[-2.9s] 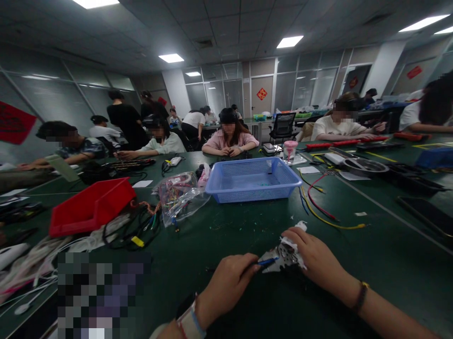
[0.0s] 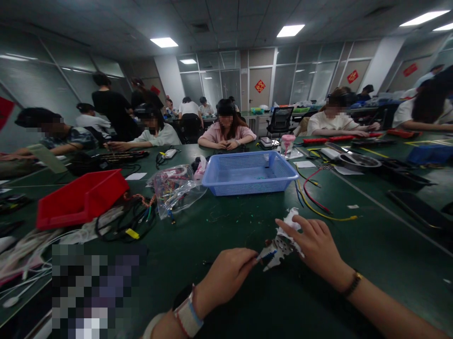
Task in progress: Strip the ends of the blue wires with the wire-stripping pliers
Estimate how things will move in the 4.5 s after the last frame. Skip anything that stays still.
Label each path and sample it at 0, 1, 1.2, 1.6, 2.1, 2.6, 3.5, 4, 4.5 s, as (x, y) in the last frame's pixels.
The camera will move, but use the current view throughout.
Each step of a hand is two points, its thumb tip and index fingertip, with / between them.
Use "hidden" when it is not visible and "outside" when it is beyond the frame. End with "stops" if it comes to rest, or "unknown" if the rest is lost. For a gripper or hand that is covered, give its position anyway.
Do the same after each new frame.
blue wire with bare copper end: (258, 261) (260, 258) (259, 257) (257, 254) (256, 252) (256, 252) (259, 256) (260, 267) (255, 289)
left hand: (255, 262)/(259, 267) (256, 261)/(259, 269) (257, 259)/(260, 266) (256, 258)/(256, 268) (254, 257)/(257, 265) (253, 256)/(257, 263) (258, 257)/(269, 266) (264, 268)/(274, 276) (267, 281)/(275, 284)
right hand: (298, 237)/(279, 222) (295, 242)/(279, 226) (292, 239)/(281, 228) (295, 239)/(279, 221) (295, 242)/(276, 223) (292, 236)/(283, 227) (294, 241)/(290, 235) (293, 233)/(282, 225) (295, 235)/(279, 223)

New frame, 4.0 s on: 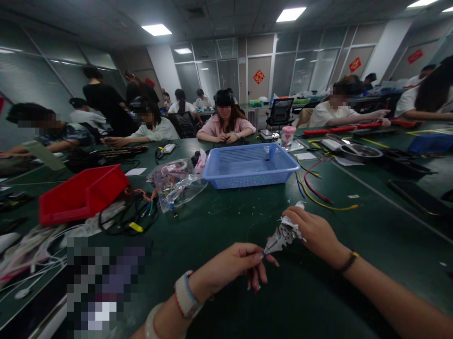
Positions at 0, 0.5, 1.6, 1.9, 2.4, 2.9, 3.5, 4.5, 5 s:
wire-stripping pliers with white-wrapped handles: (287, 230) (287, 232) (279, 231) (279, 231) (278, 235) (291, 216) (302, 212) (292, 225) (284, 227)
blue wire with bare copper end: (263, 255) (258, 276) (263, 272) (264, 272) (267, 276) (262, 271) (255, 257) (259, 260) (266, 267)
left hand: (266, 256)/(276, 263) (270, 268)/(278, 270) (271, 271)/(276, 271) (272, 273)/(276, 273) (274, 284)/(280, 282) (271, 274)/(273, 274) (264, 251)/(262, 249) (266, 251)/(269, 253) (275, 262)/(281, 265)
right hand: (295, 223)/(283, 216) (296, 225)/(281, 214) (293, 233)/(272, 211) (291, 236)/(270, 218) (290, 243)/(266, 221) (292, 226)/(281, 203) (291, 220)/(283, 212) (293, 228)/(282, 212) (296, 230)/(277, 208)

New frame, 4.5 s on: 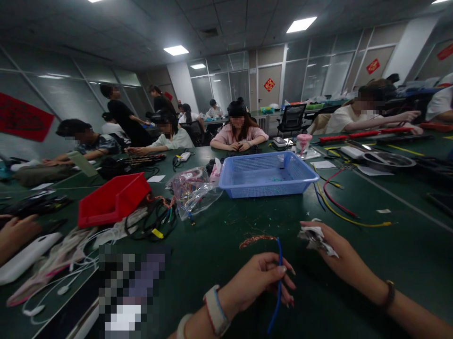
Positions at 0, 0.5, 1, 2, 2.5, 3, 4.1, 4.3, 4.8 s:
wire-stripping pliers with white-wrapped handles: (314, 239) (306, 240) (301, 244) (304, 245) (305, 242) (303, 243) (314, 258) (310, 253) (310, 179)
blue wire with bare copper end: (281, 275) (289, 284) (289, 285) (288, 283) (286, 285) (287, 284) (294, 307) (291, 301) (284, 284)
left hand: (289, 267)/(291, 268) (299, 279)/(306, 283) (297, 279)/(305, 280) (298, 279)/(305, 284) (297, 280)/(304, 284) (298, 282)/(304, 286) (305, 311)/(317, 322) (303, 302)/(312, 311) (294, 282)/(303, 284)
right hand: (315, 242)/(303, 224) (319, 245)/(297, 219) (319, 250)/(291, 223) (315, 240)/(302, 233) (317, 237)/(301, 225) (318, 240)/(296, 222) (313, 244)/(305, 239) (317, 242)/(302, 233) (323, 183)/(312, 176)

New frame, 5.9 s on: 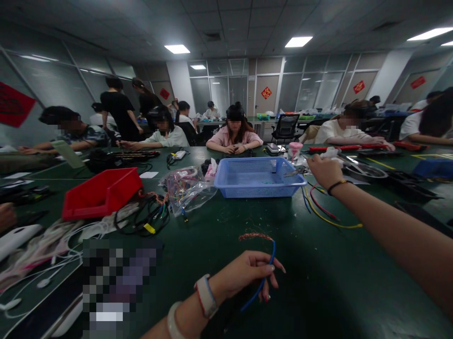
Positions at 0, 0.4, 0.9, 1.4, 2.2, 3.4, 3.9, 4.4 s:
wire-stripping pliers with white-wrapped handles: (303, 167) (296, 190) (302, 212) (289, 226) (286, 229) (286, 256) stops
blue wire with bare copper end: (268, 271) (263, 267) (256, 252) (254, 252) (256, 257) (255, 238) stops
left hand: (277, 269)/(284, 270) (272, 259)/(281, 260) (262, 243)/(267, 248) (262, 241)/(262, 247) (265, 245)/(266, 245) (257, 242)/(263, 242) (253, 239)/(256, 242) (253, 239)/(255, 247)
right hand: (313, 166)/(312, 165) (310, 187)/(300, 179) (314, 217)/(305, 206) (306, 231)/(292, 215) (300, 237)/(290, 230) (292, 273)/(290, 283) (289, 276)/(278, 280) (291, 278)/(274, 275)

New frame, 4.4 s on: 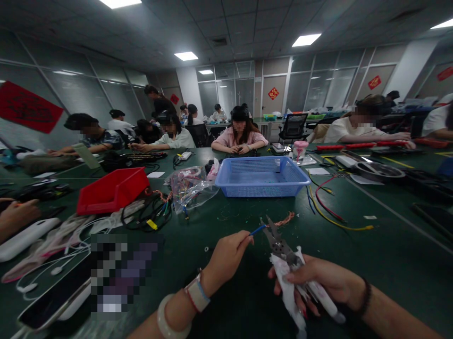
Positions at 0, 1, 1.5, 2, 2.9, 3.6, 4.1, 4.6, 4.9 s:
wire-stripping pliers with white-wrapped handles: (287, 258) (288, 257) (286, 258) (283, 255) (307, 218) (292, 231) stops
blue wire with bare copper end: (251, 234) (253, 236) (252, 232) (252, 231) (255, 234) (260, 242) stops
left hand: (250, 237)/(253, 246) (251, 240)/(251, 250) (250, 237)/(255, 242) (251, 236)/(256, 238) (253, 240)/(258, 243) (257, 247)/(264, 251) (258, 248)/(265, 250) (256, 247)/(262, 250) (256, 247)/(261, 250)
right hand: (288, 279)/(271, 276) (282, 273)/(284, 278) (284, 273)/(284, 290) (285, 276)/(266, 270) (308, 226)/(301, 211) (309, 240)/(291, 213) (310, 238)/(291, 215) (305, 232)/(292, 216) (302, 232)/(292, 220)

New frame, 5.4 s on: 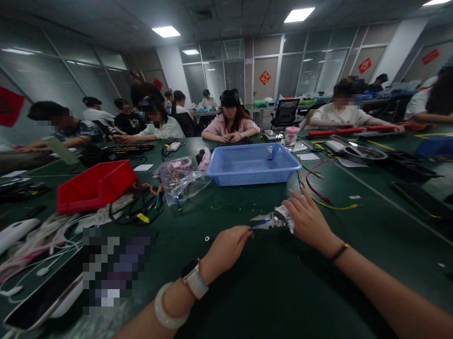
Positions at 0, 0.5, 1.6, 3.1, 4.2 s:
wire-stripping pliers with white-wrapped handles: (284, 217) (283, 219) (284, 221) (273, 220) (277, 222)
blue wire with bare copper end: (252, 227) (252, 228) (258, 256) (260, 259) (262, 260)
left hand: (249, 234)/(254, 237) (249, 234)/(254, 238) (266, 257)/(269, 259) (270, 258)/(271, 254) (271, 261)/(273, 257)
right hand: (291, 214)/(282, 206) (287, 217)/(282, 210) (297, 214)/(282, 205) (288, 221)/(271, 202) (284, 217)/(277, 213)

